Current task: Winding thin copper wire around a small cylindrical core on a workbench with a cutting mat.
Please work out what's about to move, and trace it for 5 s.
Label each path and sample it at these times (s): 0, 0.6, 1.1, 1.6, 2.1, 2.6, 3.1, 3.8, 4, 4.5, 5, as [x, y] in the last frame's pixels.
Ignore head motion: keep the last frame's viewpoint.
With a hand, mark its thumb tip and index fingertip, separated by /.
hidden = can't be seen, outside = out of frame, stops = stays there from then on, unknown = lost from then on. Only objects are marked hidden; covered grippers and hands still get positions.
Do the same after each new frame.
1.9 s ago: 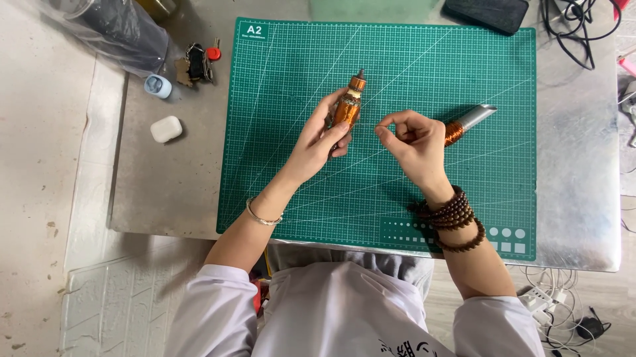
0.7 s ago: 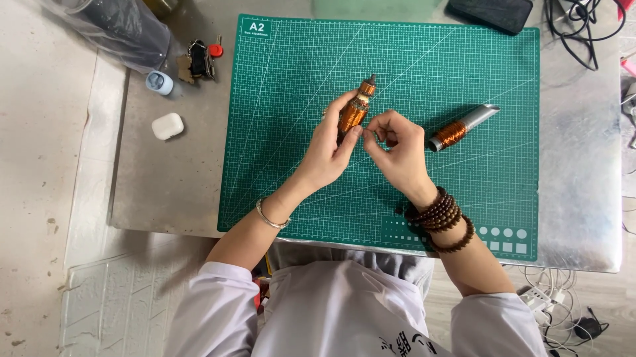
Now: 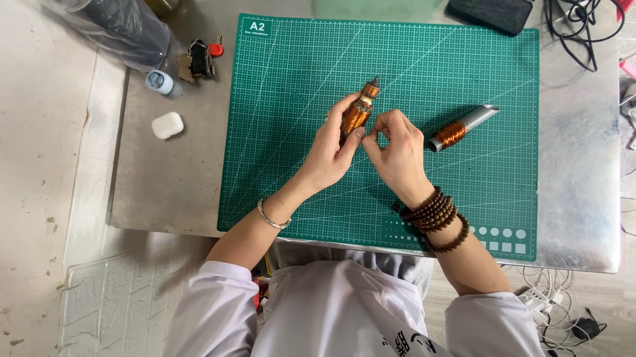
copper-wound motor armature: [357, 115] [351, 111] [335, 101] [300, 81] [254, 67] [225, 62] [271, 72] [337, 102] [349, 112] [351, 109] [355, 115]
left hand: [361, 129]/[359, 96] [355, 131]/[353, 96] [340, 116]/[334, 80] [303, 95]/[300, 60] [253, 79]/[250, 48] [221, 74]/[222, 46] [270, 81]/[270, 47] [346, 115]/[343, 82] [356, 126]/[354, 93] [356, 118]/[356, 92] [351, 113]/[365, 96]
right hand: [375, 132]/[375, 132] [400, 121]/[399, 121] [418, 110]/[418, 109] [425, 102]/[428, 106] [430, 87]/[433, 95] [428, 85]/[432, 92] [436, 87]/[437, 92] [370, 119]/[364, 95] [365, 125]/[360, 112] [361, 129]/[364, 129] [353, 124]/[356, 126]

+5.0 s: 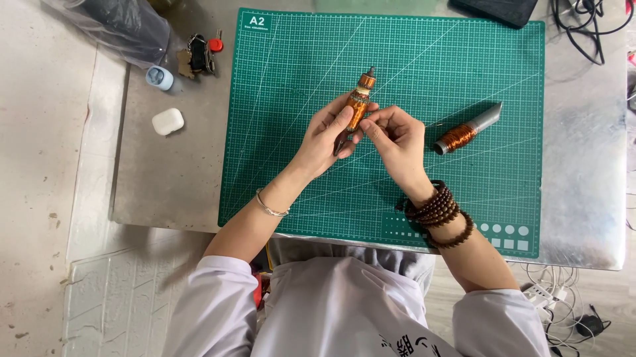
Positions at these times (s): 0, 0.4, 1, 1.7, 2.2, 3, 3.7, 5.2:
right hand: [353, 120]/[356, 122] [362, 123]/[363, 125] [359, 119]/[360, 123] [362, 120]/[363, 123] [359, 121]/[363, 125] [361, 119]/[363, 124] [364, 120]/[366, 126] [367, 117]/[367, 123]

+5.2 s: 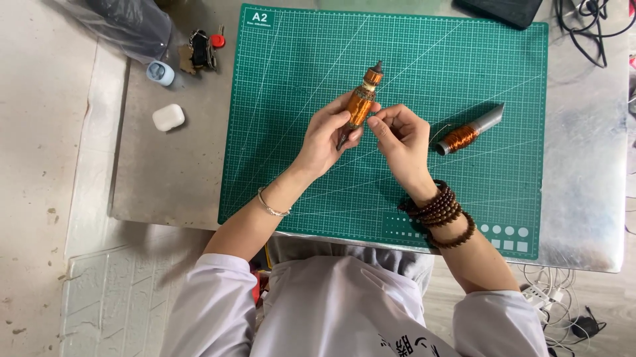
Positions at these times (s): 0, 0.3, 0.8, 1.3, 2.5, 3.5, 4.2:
left hand: [350, 112]/[366, 89] [348, 115]/[366, 93] [353, 109]/[370, 88] [359, 114]/[368, 91] stops

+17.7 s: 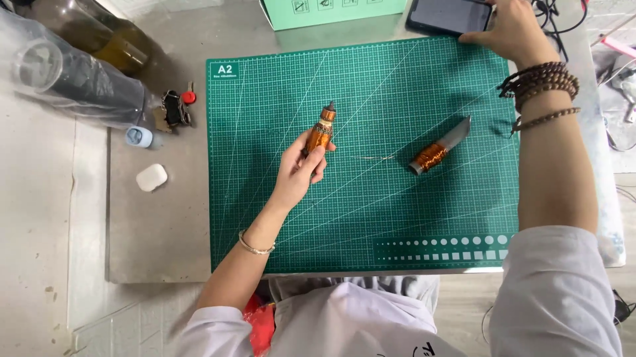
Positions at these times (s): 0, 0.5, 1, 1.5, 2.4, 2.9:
left hand: [325, 149]/[331, 129] [325, 150]/[330, 127] [326, 152]/[331, 132] [316, 147]/[311, 123] [319, 146]/[317, 123] [321, 153]/[322, 128]

